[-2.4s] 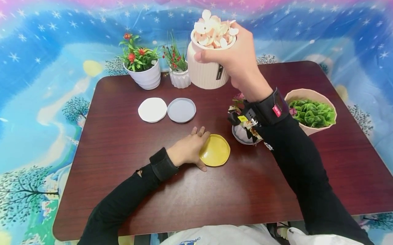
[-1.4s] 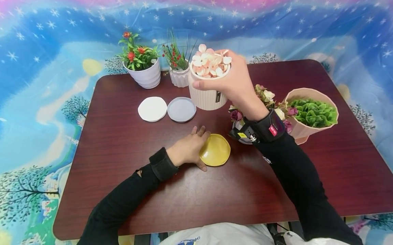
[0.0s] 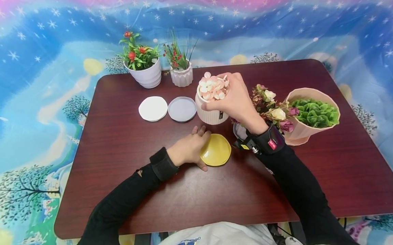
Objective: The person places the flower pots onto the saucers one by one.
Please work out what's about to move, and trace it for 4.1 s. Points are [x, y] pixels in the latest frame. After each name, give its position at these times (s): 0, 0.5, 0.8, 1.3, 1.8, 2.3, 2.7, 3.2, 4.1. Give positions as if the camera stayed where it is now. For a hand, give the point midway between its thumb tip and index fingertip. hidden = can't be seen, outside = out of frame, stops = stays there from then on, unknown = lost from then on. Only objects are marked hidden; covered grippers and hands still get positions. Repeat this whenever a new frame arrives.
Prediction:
cream pot with pink flowers: [212, 102] [213, 107] [213, 111] [213, 111] [213, 114] [216, 121] [218, 125] [219, 130] [216, 138]
right hand: [211, 93] [214, 100] [215, 103] [217, 106] [217, 110] [220, 118] [222, 122] [223, 129] [221, 138]

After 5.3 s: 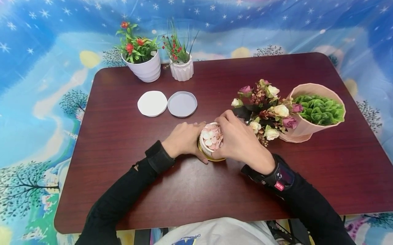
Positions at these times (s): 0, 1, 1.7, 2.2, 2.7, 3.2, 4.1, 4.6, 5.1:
cream pot with pink flowers: [212, 140] [216, 124] [221, 125] stops
yellow saucer: [212, 149] [215, 134] [219, 135] stops
blue-grey saucer: [182, 104] [182, 104] [186, 104] [188, 150] [190, 158] stops
left hand: [209, 142] [206, 134] [191, 103] [193, 149] [187, 104] [175, 73] [179, 60] [178, 57] [177, 58]
right hand: [216, 140] [219, 114] [254, 77] [264, 75] [264, 81] [277, 83] [276, 88] [281, 88] [276, 90]

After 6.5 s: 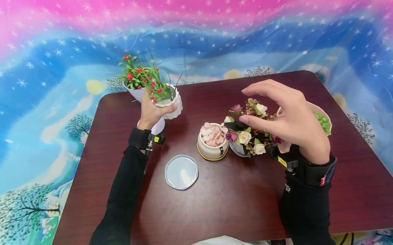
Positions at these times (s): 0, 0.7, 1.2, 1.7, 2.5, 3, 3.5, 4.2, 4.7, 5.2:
small white ribbed pot with grass and red flowers: [168, 102] [167, 110] [167, 117] [168, 123] [168, 129] [167, 134] [168, 139] [171, 149] [174, 156] [175, 159]
left hand: [172, 94] [171, 102] [171, 111] [172, 116] [173, 124] [171, 130] [171, 136] [174, 148] [179, 154] [179, 156]

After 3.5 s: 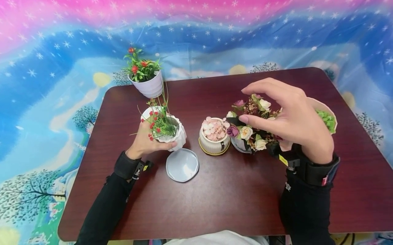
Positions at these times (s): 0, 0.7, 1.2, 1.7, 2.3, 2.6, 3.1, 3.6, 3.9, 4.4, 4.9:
blue-grey saucer: [182, 165] [182, 165] [182, 165] [182, 165] [182, 165] [182, 165] [182, 165] [182, 165] [182, 165] [183, 162] [180, 151]
small white ribbed pot with grass and red flowers: [170, 133] [173, 143] [176, 150] [176, 153] [177, 155] [178, 156] [178, 157] [179, 157] [179, 158] [178, 156] [177, 145]
left hand: [174, 131] [176, 142] [181, 149] [181, 150] [183, 153] [183, 155] [185, 156] [184, 157] [184, 158] [182, 154] [171, 135]
right hand: [246, 107] [245, 107] [244, 107] [243, 108] [242, 108] [243, 108] [240, 109] [239, 110] [239, 110] stops

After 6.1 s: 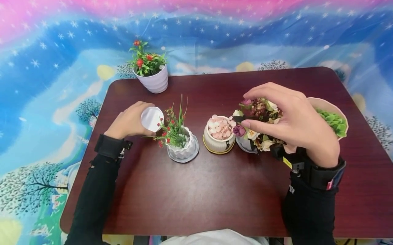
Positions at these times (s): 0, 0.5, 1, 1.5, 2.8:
white saucer: [152, 119] [149, 138] [150, 154] [151, 158] [149, 152]
left hand: [157, 121] [155, 140] [157, 156] [158, 160] [138, 73]

